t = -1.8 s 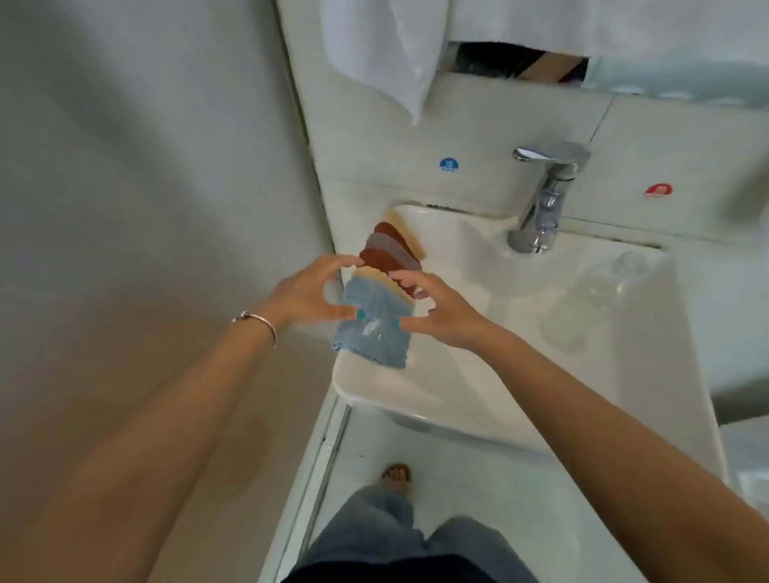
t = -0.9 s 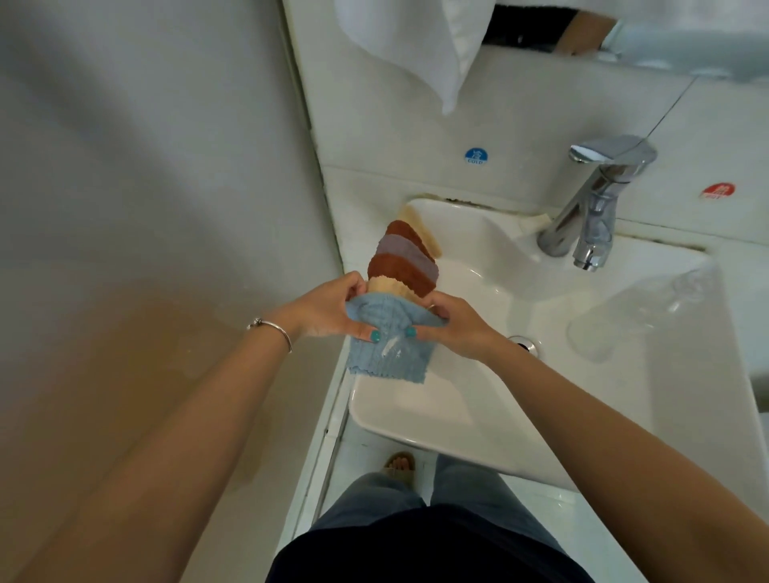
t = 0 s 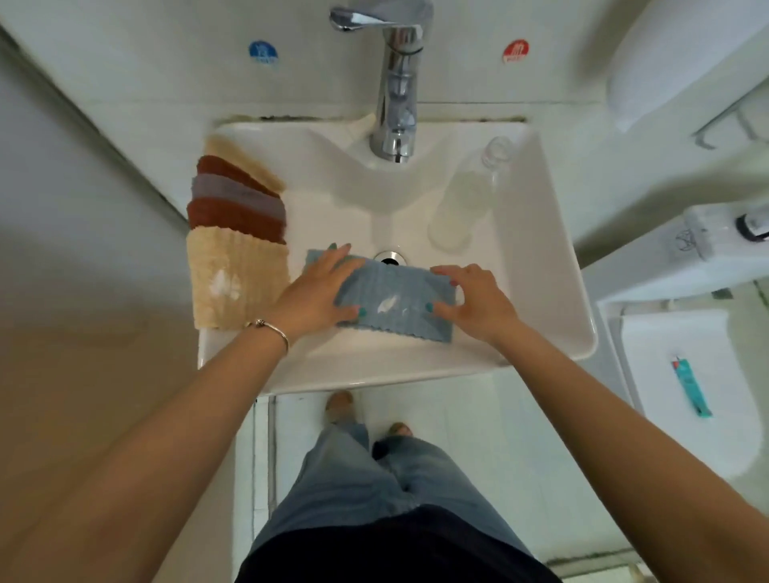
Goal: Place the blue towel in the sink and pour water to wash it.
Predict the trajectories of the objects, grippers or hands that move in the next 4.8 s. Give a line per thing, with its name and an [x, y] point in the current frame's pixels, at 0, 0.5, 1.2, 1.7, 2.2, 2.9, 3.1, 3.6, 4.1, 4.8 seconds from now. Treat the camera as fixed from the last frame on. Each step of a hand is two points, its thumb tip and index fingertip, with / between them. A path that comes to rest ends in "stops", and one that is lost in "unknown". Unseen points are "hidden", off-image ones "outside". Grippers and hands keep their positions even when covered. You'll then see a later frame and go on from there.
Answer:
blue towel: [387, 298] [396, 281] stops
clear plastic bottle: [466, 198] [466, 198] [482, 177] [487, 246] [485, 266] [494, 277] [497, 279] [498, 276] [486, 244] [487, 161]
left hand: [360, 310]/[358, 257] [391, 304]/[370, 246] stops
right hand: [429, 303]/[435, 268] [441, 305]/[455, 257] [442, 204]/[489, 186] [481, 290]/[507, 235] [491, 308]/[507, 248] [507, 317]/[512, 257] [511, 320]/[515, 259] [517, 317]/[516, 256] [484, 296]/[501, 237] [439, 198]/[480, 168]

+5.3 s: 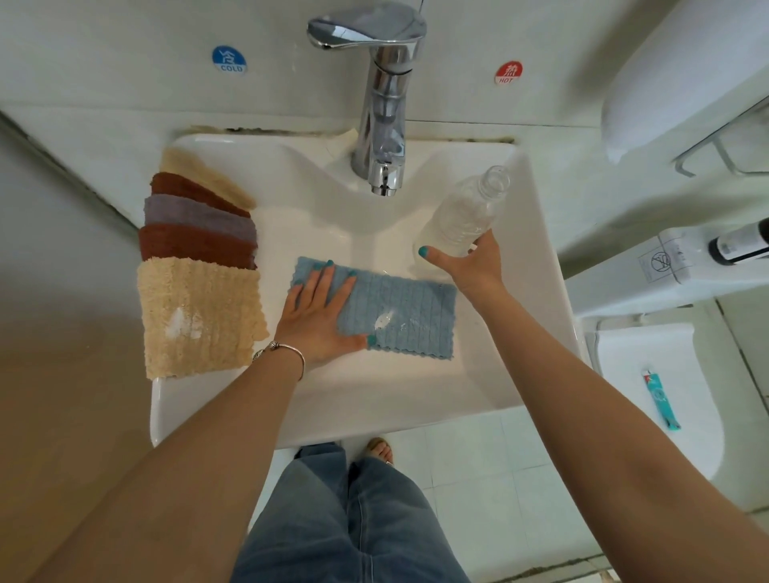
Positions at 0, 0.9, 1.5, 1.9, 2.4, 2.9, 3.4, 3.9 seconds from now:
blue towel: [376, 309] [378, 313] [378, 312] [379, 310] [377, 311] [374, 314] [368, 326] [373, 328]
chrome faucet handle: [368, 28] [368, 28] [336, 36] [348, 20] [355, 11] [383, 20] stops
left hand: [372, 337]/[351, 270] [372, 339]/[351, 270] [370, 336]/[349, 269] [370, 336]/[349, 268] [369, 335]/[348, 269] [370, 341]/[344, 274] [364, 349]/[335, 287] [355, 358]/[334, 292]
right hand: [421, 248]/[460, 221] [337, 110]/[355, 6] [293, 73]/[304, 46] [298, 59]/[319, 31] [298, 50]/[322, 23] [333, 99]/outside [393, 332]/[389, 294] [407, 352]/[423, 296]

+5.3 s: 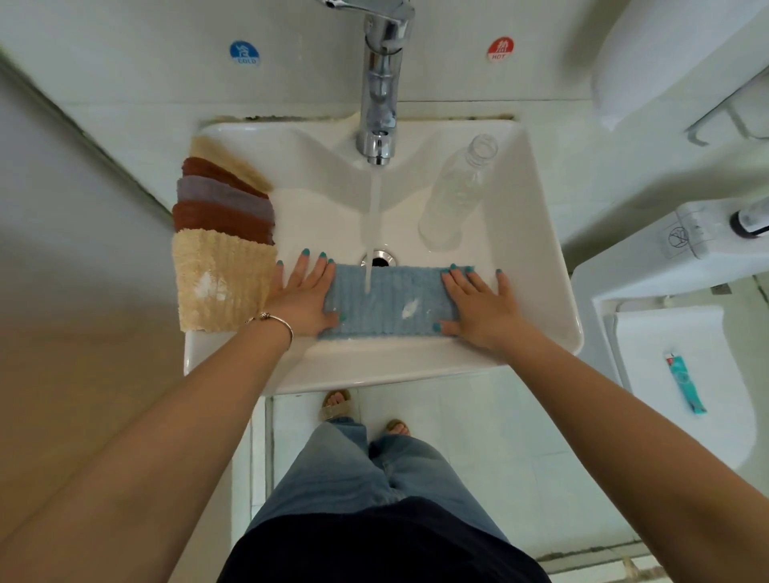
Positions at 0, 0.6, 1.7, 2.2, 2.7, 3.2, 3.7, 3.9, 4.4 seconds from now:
blue towel: [394, 301] [375, 300] [361, 304] [389, 297] [388, 309] [371, 300] stops
chrome faucet handle: [375, 7] [375, 7] [375, 7] [375, 7] [375, 7] [375, 7] [375, 7] [375, 7] [353, 20]
left hand: [342, 311]/[331, 257] [365, 318]/[351, 264] [359, 329]/[346, 269] [368, 324]/[356, 259] [355, 337]/[351, 273] [352, 323]/[335, 271] stops
right hand: [437, 319]/[447, 268] [409, 313]/[422, 262] [399, 323]/[403, 270] [429, 315]/[445, 269] [428, 323]/[444, 277] [419, 317]/[427, 263] [380, 295]/[404, 240] [356, 227]/[396, 166] [320, 112]/[345, 2]

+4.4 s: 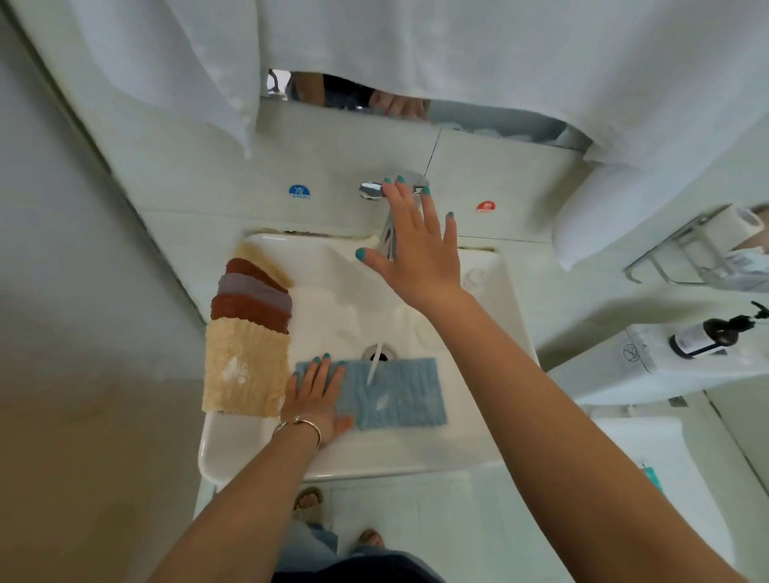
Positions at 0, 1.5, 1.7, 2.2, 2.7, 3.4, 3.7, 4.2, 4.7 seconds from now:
blue towel: [373, 393] [411, 371] [408, 364] [419, 370] [424, 346] [416, 387] [408, 398] [424, 409] [410, 393]
left hand: [349, 414]/[338, 361] [395, 350]/[393, 354] [389, 334]/[393, 349] [421, 340]/[424, 360] [417, 327]/[419, 336] [422, 330]/[425, 352] [430, 324]/[434, 344] [451, 326]/[455, 350] [426, 311]/[433, 335]
right hand: [360, 244]/[387, 180] [423, 359]/[433, 363] [425, 346]/[424, 360] [419, 339]/[425, 354] [418, 335]/[420, 352] [432, 327]/[433, 349] [434, 330]/[436, 349] [456, 330]/[453, 347] [434, 311]/[431, 334]

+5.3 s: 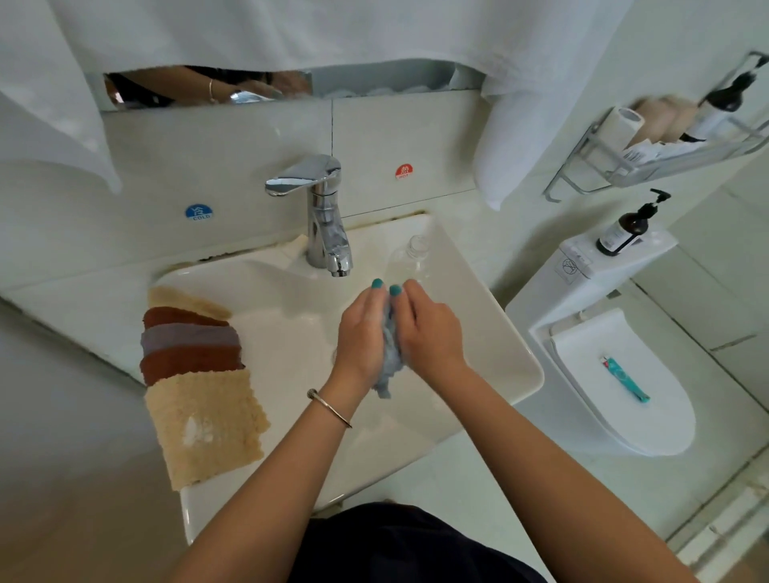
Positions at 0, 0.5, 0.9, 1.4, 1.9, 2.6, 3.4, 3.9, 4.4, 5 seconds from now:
blue towel: [389, 349] [390, 334] [393, 367] [385, 363] [390, 371] [415, 369] [418, 364] [401, 359] [397, 361] [420, 364]
left hand: [383, 284]/[391, 311] [366, 287]/[374, 313] [384, 292]/[397, 315] [375, 289]/[386, 307] [381, 291]/[392, 313] [408, 276]/[425, 302] [415, 270]/[430, 303] [394, 265]/[410, 296] [390, 258]/[406, 285] [412, 269]/[419, 300]
right hand: [393, 287]/[401, 310] [394, 318]/[400, 333] [395, 302]/[402, 329] [376, 305]/[388, 330] [388, 310]/[395, 335] [407, 286]/[410, 296] [423, 280]/[423, 304] [407, 290]/[415, 316] [401, 294]/[409, 317] [421, 272]/[425, 304]

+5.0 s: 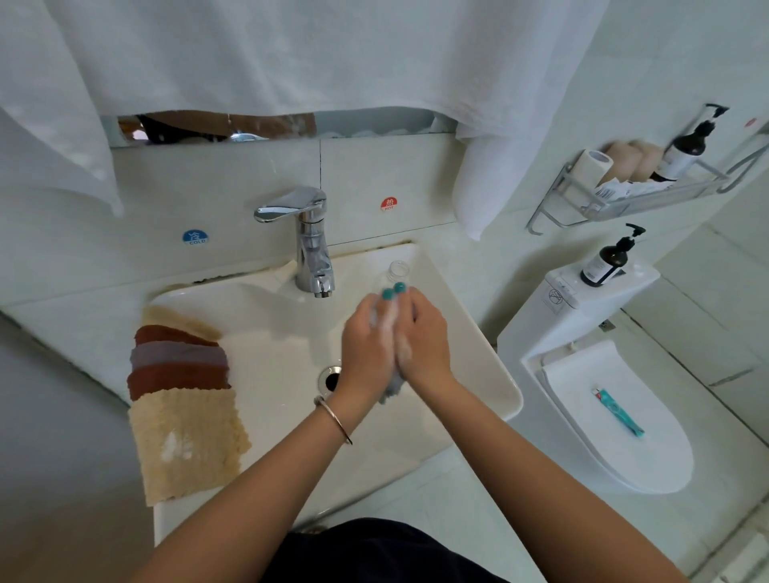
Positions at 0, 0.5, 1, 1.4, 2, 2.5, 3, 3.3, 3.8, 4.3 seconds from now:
blue towel: [394, 381] [382, 371] [391, 316] [393, 311] [408, 340] [411, 360] [404, 362] [396, 367] [402, 359] [380, 317]
left hand: [387, 290]/[394, 319] [370, 277]/[381, 308] [361, 318]/[358, 325] [363, 296]/[370, 295] [408, 256]/[402, 295] [398, 264]/[405, 299] [389, 270]/[390, 303] [384, 264]/[390, 303] [397, 272]/[398, 310] [346, 270]/[357, 291]
right hand: [397, 293]/[400, 323] [376, 299]/[387, 324] [420, 297]/[419, 307] [429, 277]/[433, 292] [405, 259]/[421, 285] [406, 262]/[406, 293] [393, 274]/[401, 300] [388, 272]/[386, 289] [399, 271]/[401, 300] [401, 290]/[397, 294]

